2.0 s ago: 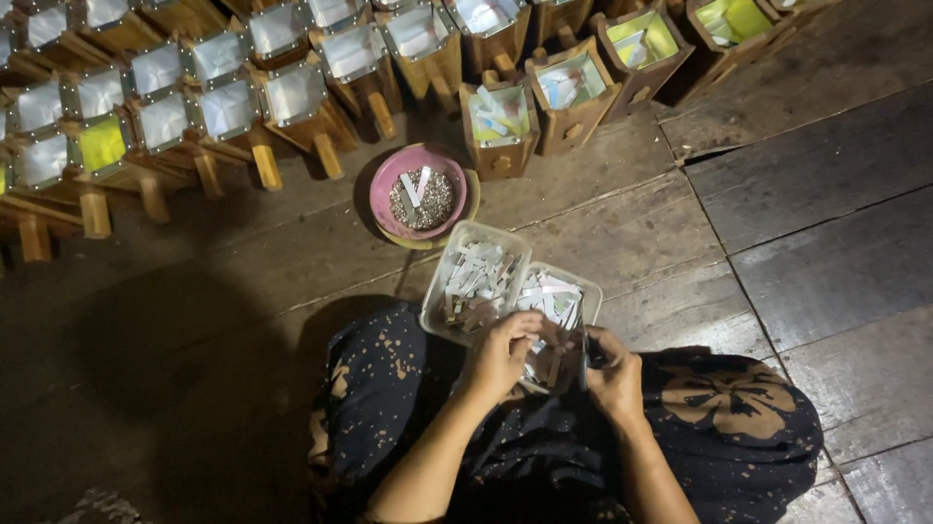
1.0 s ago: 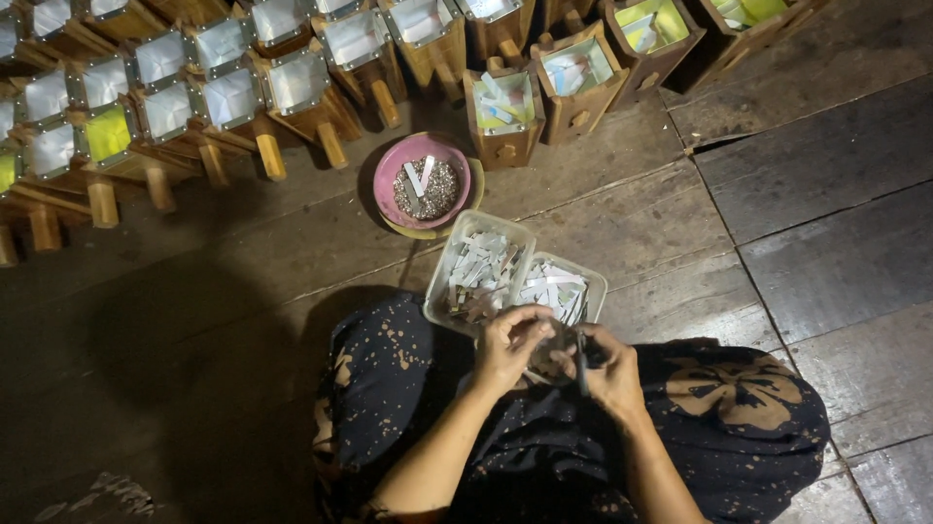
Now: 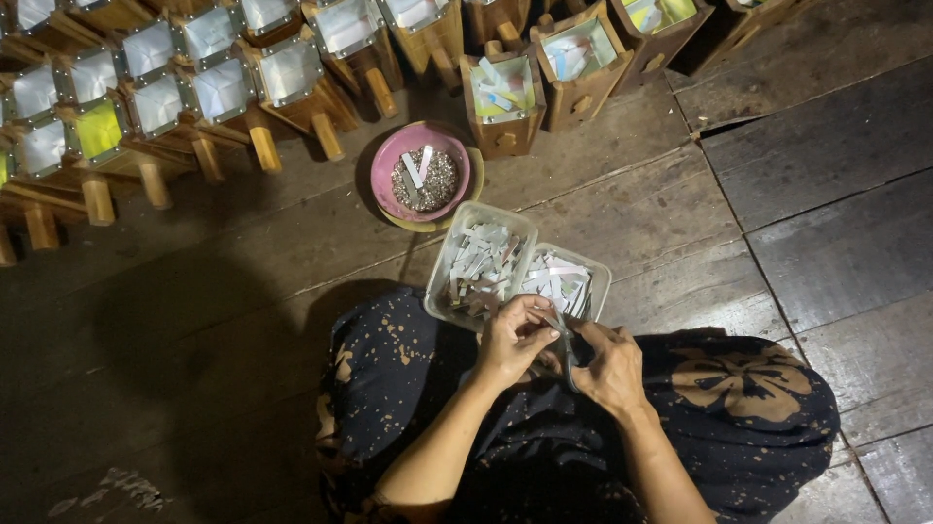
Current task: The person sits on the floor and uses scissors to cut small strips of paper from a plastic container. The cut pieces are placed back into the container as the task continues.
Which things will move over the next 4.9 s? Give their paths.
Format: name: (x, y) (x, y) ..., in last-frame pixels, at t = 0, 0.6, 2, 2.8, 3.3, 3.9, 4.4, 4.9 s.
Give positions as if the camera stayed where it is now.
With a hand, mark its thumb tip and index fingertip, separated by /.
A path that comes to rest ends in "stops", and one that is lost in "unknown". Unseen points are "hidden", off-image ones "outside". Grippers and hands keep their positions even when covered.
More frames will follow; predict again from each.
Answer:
left hand: (562, 334)/(552, 306) (561, 331)/(549, 307) (546, 334)/(543, 312) (544, 321)/(533, 305) (543, 317)/(538, 304) (548, 332)/(548, 300) stops

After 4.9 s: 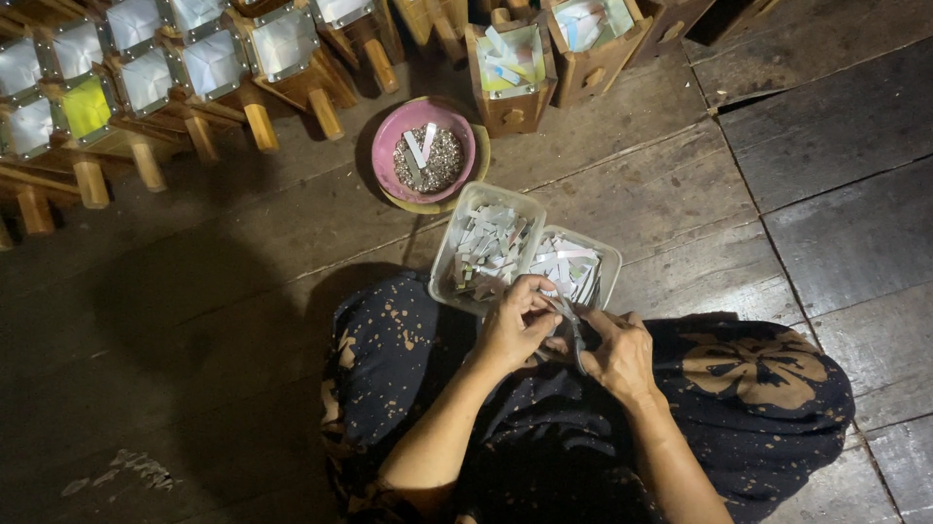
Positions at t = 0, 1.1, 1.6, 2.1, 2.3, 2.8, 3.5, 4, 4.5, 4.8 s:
metal scissors with dark handles: (573, 323) (573, 323) (572, 324) (573, 324) (574, 325) (601, 324) (603, 319) (586, 319) (573, 325) (573, 327)
left hand: (557, 320)/(551, 290) (551, 314)/(546, 288) (554, 319)/(552, 291) (553, 319)/(550, 291) (553, 318)/(550, 291) (500, 277)/(515, 273) (544, 331)/(545, 335) (547, 313)/(547, 289) (557, 323)/(552, 288) (558, 325)/(552, 295)
right hand: (573, 352)/(580, 320) (565, 344)/(579, 323) (569, 344)/(577, 318) (577, 351)/(580, 322) (579, 352)/(577, 321) (573, 327)/(593, 305) (570, 326)/(593, 307) (561, 347)/(582, 317) (572, 348)/(581, 325) (572, 350)/(579, 326)

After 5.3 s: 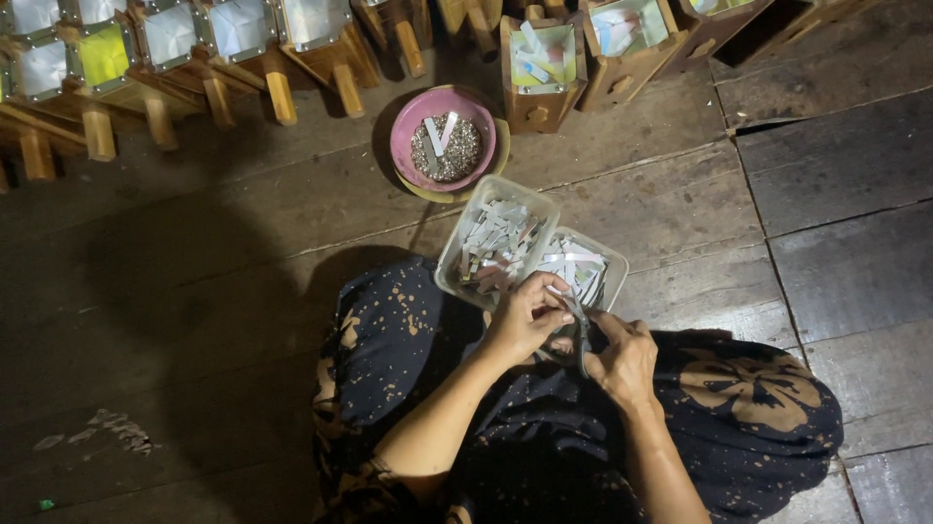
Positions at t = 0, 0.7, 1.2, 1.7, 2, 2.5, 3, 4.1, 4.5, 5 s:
small white paper strip: (560, 294) (561, 297) (559, 300) (557, 301) (558, 301) (560, 299) (558, 300) (560, 304) (573, 308) (570, 306)
right hand: (576, 349)/(585, 324) (569, 348)/(584, 324) (571, 353)/(577, 321) (573, 351)/(577, 321) (567, 352)/(577, 323) (570, 353)/(582, 325) (555, 352)/(573, 323) (554, 349)/(567, 329) (555, 342)/(568, 328) (557, 352)/(577, 326)

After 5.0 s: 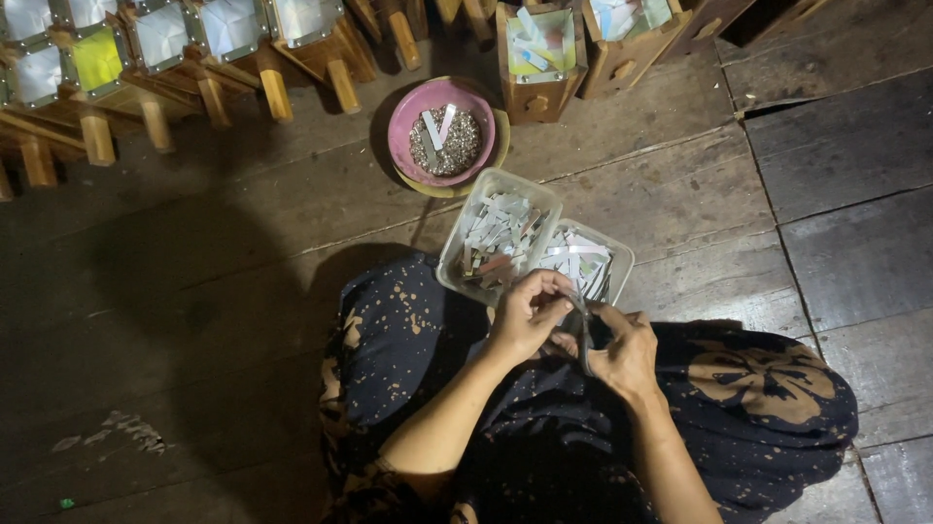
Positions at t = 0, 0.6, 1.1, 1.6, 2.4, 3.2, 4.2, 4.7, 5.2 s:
metal scissors with dark handles: (585, 320) (584, 320) (588, 321) (590, 322) (578, 321) (600, 321) (610, 311) (612, 321) (585, 320)
small white paper strip: (571, 295) (573, 298) (573, 299) (567, 294) (552, 302) hidden hidden hidden hidden
small white paper strip: hidden hidden hidden hidden hidden hidden (559, 320) (570, 318) (567, 288)
left hand: (572, 303)/(570, 286) (581, 310)/(576, 293) (581, 310)/(569, 296) (570, 304)/(560, 285) (565, 315)/(564, 291) (535, 271)/(541, 263) (554, 302)/(575, 286) (573, 309)/(569, 278) (570, 308)/(563, 278)
right hand: (559, 341)/(580, 315) (570, 339)/(585, 315) (568, 343)/(582, 318) (557, 339)/(576, 315) (567, 346)/(581, 317) (575, 331)/(593, 304) (573, 322)/(598, 301) (573, 327)/(591, 307) (568, 347)/(585, 321)

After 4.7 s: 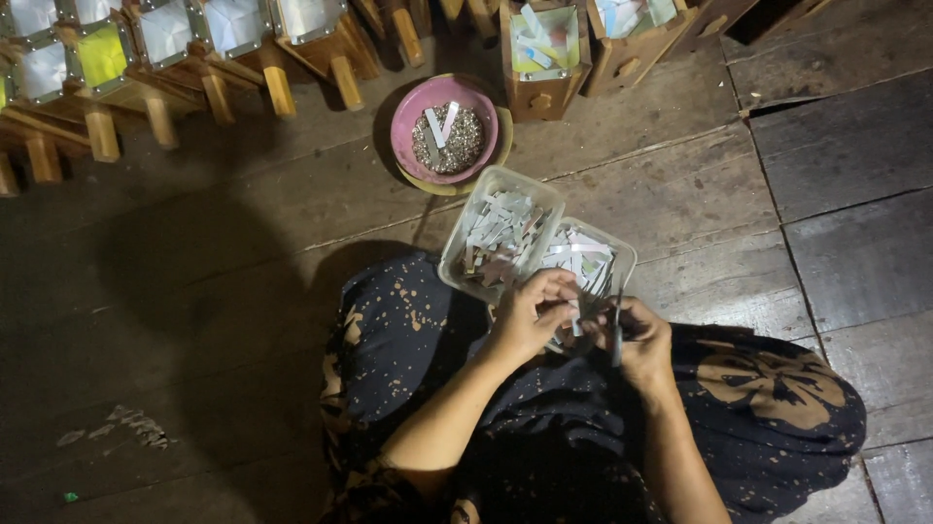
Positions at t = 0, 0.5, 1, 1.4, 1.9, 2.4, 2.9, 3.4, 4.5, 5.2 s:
metal scissors with dark handles: (617, 320) (589, 320) (588, 321) (588, 322) (590, 320) (600, 321) (585, 323) stops
small white paper strip: (574, 317) (572, 287) (573, 297) (574, 299) (575, 299) (581, 299) (562, 304) (562, 298) (570, 294) (575, 300)
right hand: (577, 327)/(596, 306) (572, 346)/(589, 321) (568, 347)/(589, 313) (578, 349)/(591, 318) (569, 350)/(586, 319) (569, 340)/(589, 315) (568, 350)/(586, 318) (570, 357)/(588, 322) (560, 346)/(582, 323) (579, 341)/(590, 320)

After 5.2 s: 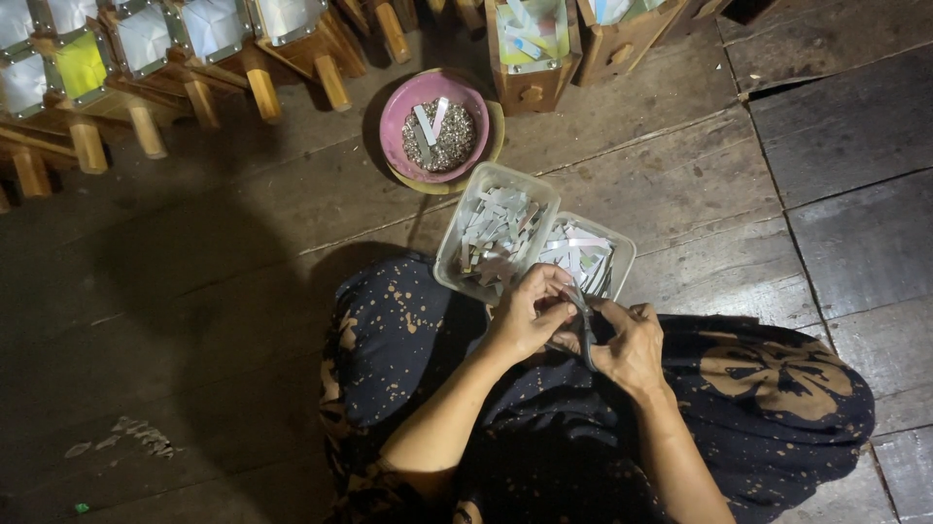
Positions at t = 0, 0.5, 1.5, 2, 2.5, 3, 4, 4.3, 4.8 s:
metal scissors with dark handles: (583, 316) (587, 314) (592, 316) (594, 316) (601, 312) (620, 303) (625, 296) (610, 310) (604, 313)
left hand: (572, 307)/(570, 279) (577, 309)/(570, 285) (574, 310)/(567, 283) (573, 312)/(567, 283) (558, 293)/(553, 280) (573, 333)/(575, 324) (572, 304)/(582, 281) (579, 293)/(582, 281) (577, 297)/(576, 285)
right hand: (577, 333)/(587, 311) (580, 337)/(591, 316) (592, 341)/(591, 306) (603, 345)/(598, 308) (605, 340)/(604, 311) (599, 320)/(615, 293) (589, 307)/(611, 286) (570, 320)/(588, 295) (588, 324)/(599, 296)

